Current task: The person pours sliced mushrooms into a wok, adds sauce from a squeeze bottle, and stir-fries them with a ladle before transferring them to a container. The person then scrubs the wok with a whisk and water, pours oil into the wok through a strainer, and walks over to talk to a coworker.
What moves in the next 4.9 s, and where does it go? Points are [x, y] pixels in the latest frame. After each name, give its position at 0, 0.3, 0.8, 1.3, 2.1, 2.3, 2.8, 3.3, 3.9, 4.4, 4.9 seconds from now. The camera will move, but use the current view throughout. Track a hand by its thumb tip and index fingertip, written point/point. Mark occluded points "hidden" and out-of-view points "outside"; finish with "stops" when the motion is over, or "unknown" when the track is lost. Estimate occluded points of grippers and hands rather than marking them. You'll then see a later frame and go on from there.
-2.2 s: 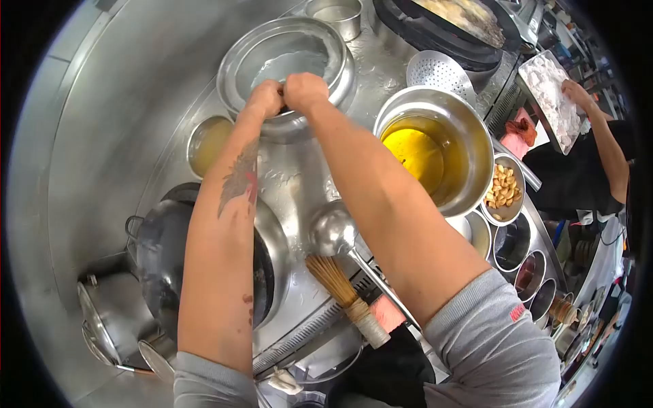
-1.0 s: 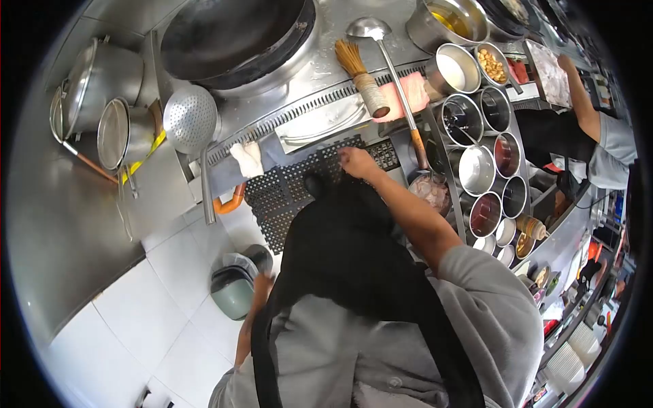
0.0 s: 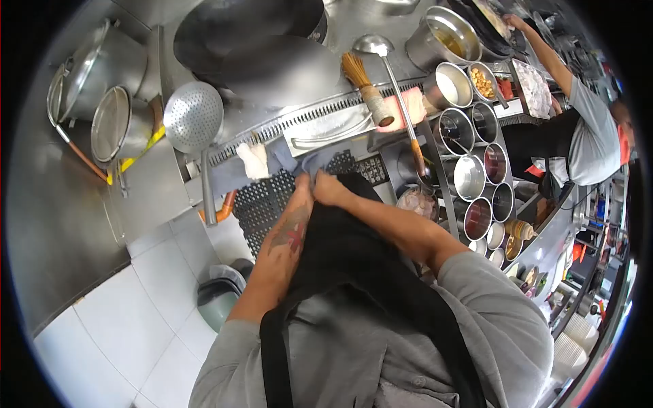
long steel ladle with wooden handle: [399, 99] [399, 99] [399, 99] [408, 89] [480, 77] [492, 71] [351, 31] [397, 90] [375, 92] stops
straight-sided steel pot: hidden hidden hidden hidden hidden hidden hidden hidden [463, 390] [457, 394] [516, 373]
sliced mushrooms: hidden hidden hidden hidden hidden hidden hidden hidden [466, 394] [457, 395] [504, 336]
blue-grey towel: [304, 160] [289, 159] [299, 168] hidden hidden hidden [286, 157] stops
left hand: [316, 164]/[330, 166] [301, 167]/[314, 168] [307, 164]/[311, 166] [311, 64]/[298, 50] [290, 53]/[284, 52] [291, 52]/[286, 50] [284, 57]/[283, 50] [365, 185]/[363, 172] [377, 159]/[366, 152] [405, 237]/[404, 230] [470, 321]/[487, 322]
right hand: [314, 186]/[317, 177] [306, 179]/[311, 177] [317, 180]/[314, 173] [420, 146]/[418, 143] [499, 102]/[499, 108] [511, 99]/[501, 95] [360, 97]/[357, 95] [409, 140]/[416, 135] [463, 299]/[466, 296] [431, 384]/[429, 383] [475, 337]/[470, 334]

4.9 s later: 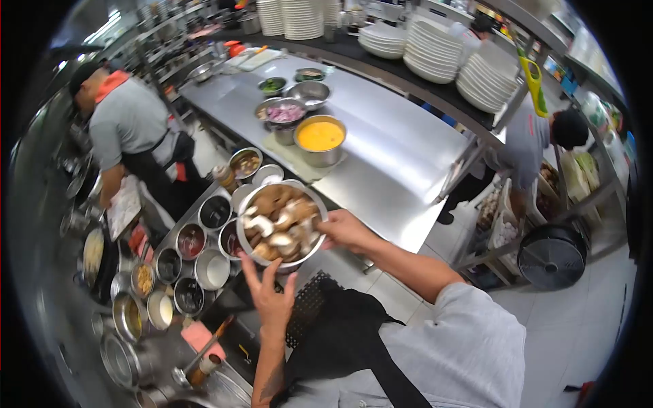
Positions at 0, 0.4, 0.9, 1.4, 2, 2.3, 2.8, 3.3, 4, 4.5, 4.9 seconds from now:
straight-sided steel pot: [283, 225] outside outside outside outside outside outside [248, 181] [380, 151] [380, 151] hidden
sliced mushrooms: [282, 222] [159, 402] outside outside outside stops
sauce squeeze bottle with colored bands: [225, 176] [225, 176] hidden hidden hidden hidden hidden hidden [219, 175] [152, 300] outside
left hand: [290, 276]/[279, 261] outside outside outside outside outside outside [187, 315]/[168, 308] [225, 169]/[211, 169] [164, 287]/[147, 282] outside
right hand: [316, 225]/[317, 232] [172, 381]/[181, 383] outside outside outside outside outside [276, 214]/[279, 201] [385, 146]/[395, 134] [233, 180]/[228, 166] [210, 353]/[200, 344]

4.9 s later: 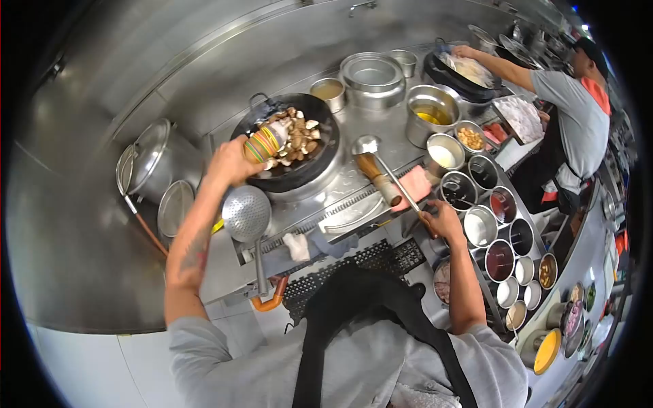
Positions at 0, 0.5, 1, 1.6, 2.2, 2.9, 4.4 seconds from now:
sauce squeeze bottle with colored bands: [260, 145] [194, 132] [179, 179] [176, 123] [203, 151] [183, 166] [191, 164]
left hand: [263, 166]/[247, 145] [196, 142]/[192, 128] [182, 185]/[180, 173] [183, 115]/[183, 111] [209, 143]/[210, 139] [187, 157]/[187, 153] [200, 166]/[193, 151]
right hand: [425, 216]/[432, 204] [409, 219]/[418, 212] [412, 217]/[421, 210] [416, 219]/[424, 209] [417, 217]/[424, 210] [414, 215]/[423, 208] [351, 247]/[354, 244]

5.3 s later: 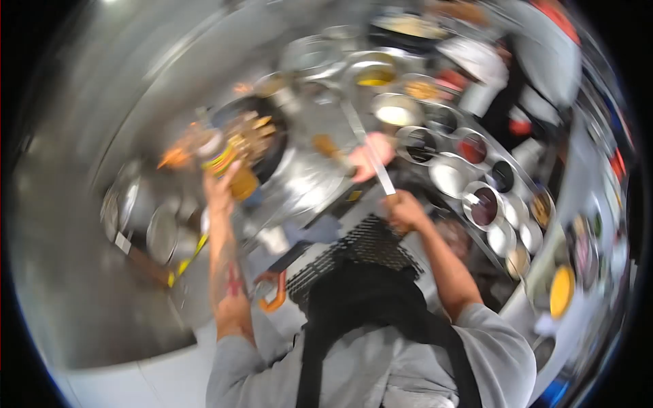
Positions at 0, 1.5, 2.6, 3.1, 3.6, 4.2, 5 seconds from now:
black wok: [245, 138] [245, 138] [235, 143] [236, 150] [235, 152] [239, 153] [236, 149]
long steel ladle with wooden handle: [365, 143] [401, 88] [269, 124] [282, 144] [271, 135] [263, 141] [258, 144]
sliced mushrooms: [250, 135] [250, 135] [238, 146] [238, 164] [222, 142] [215, 130] [215, 129]
sauce squeeze bottle with colored bands: [227, 165] [532, 182] stops
small white cloth: [272, 240] [273, 240] [257, 171] [251, 178] [254, 188] [275, 198] [273, 193]
left hand: [235, 164]/[222, 150] [268, 237]/[255, 243] [245, 162]/[250, 162] [241, 173]/[245, 172] [247, 182]/[250, 181] [265, 186]/[270, 185] [266, 187]/[272, 185]
right hand: [384, 205]/[386, 205] [408, 111]/[411, 120] [290, 141]/[290, 131] [311, 147]/[288, 134] [305, 135]/[279, 126] [291, 153]/[273, 141] [286, 160]/[271, 147]

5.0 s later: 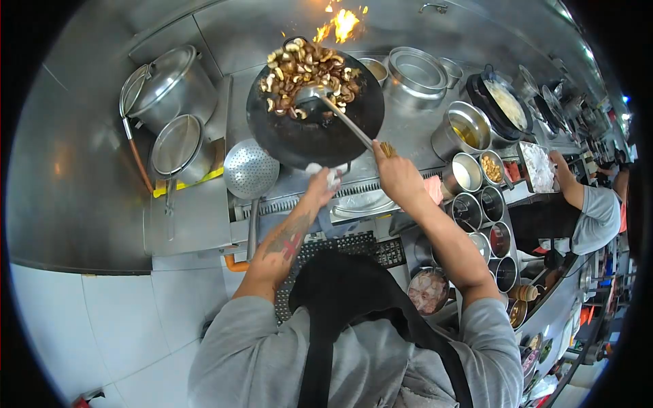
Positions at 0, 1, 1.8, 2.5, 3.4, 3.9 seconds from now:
long steel ladle with wooden handle: [350, 123] [322, 111] [349, 129] [351, 123] [355, 130] [417, 160]
sliced mushrooms: [309, 78] [312, 107] [309, 91] [307, 87] [308, 86] [311, 105]
small white cloth: [326, 175] [316, 149] [324, 169] [327, 172] [324, 178] [308, 160]
left hand: [327, 167]/[333, 168] [310, 134]/[323, 139] [325, 162]/[332, 162] [330, 163]/[334, 165] [325, 168]/[330, 171] [301, 149]/[316, 152]
right hand: [390, 168]/[380, 144] [356, 129]/[345, 117] [390, 166]/[383, 148] [393, 164]/[379, 143] [395, 174]/[384, 152] [423, 217]/[429, 209]

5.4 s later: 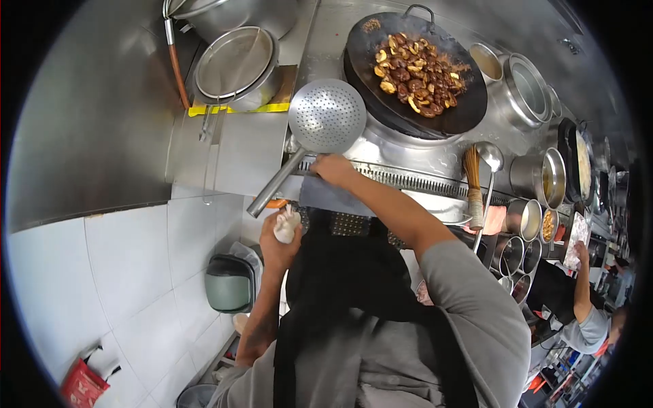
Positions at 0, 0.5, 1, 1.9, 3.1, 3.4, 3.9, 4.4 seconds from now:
black wok: [416, 73] [416, 73] [416, 73] [427, 69] [425, 91] [428, 84] [432, 103] [502, 208]
long steel ladle with wooden handle: [488, 199] [488, 199] [488, 199] [507, 184] [494, 167] [501, 165] [467, 170] [512, 295]
sliced mushrooms: [419, 73] [419, 73] [419, 73] [419, 73] [423, 68] [417, 87] [424, 108] [504, 197]
small white cloth: [287, 224] [285, 218] [367, 218] [415, 133] [410, 175] [426, 149] [403, 170] [434, 266]
single mushroom piece: [314, 168] [351, 109] hidden hidden hidden hidden hidden hidden
left hand: [297, 225]/[283, 214] [301, 224]/[297, 215] [379, 220]/[375, 211] [417, 113]/[422, 124] [418, 168]/[420, 171] [431, 135]/[434, 145] [414, 162]/[412, 169] [441, 269]/[440, 270]
right hand: [320, 171]/[315, 166] [366, 157]/[378, 129] [389, 226]/[392, 228] [488, 253]/[490, 246] [510, 265]/[521, 240] [514, 242]/[511, 224] [498, 221]/[491, 215] [498, 369]/[509, 345]

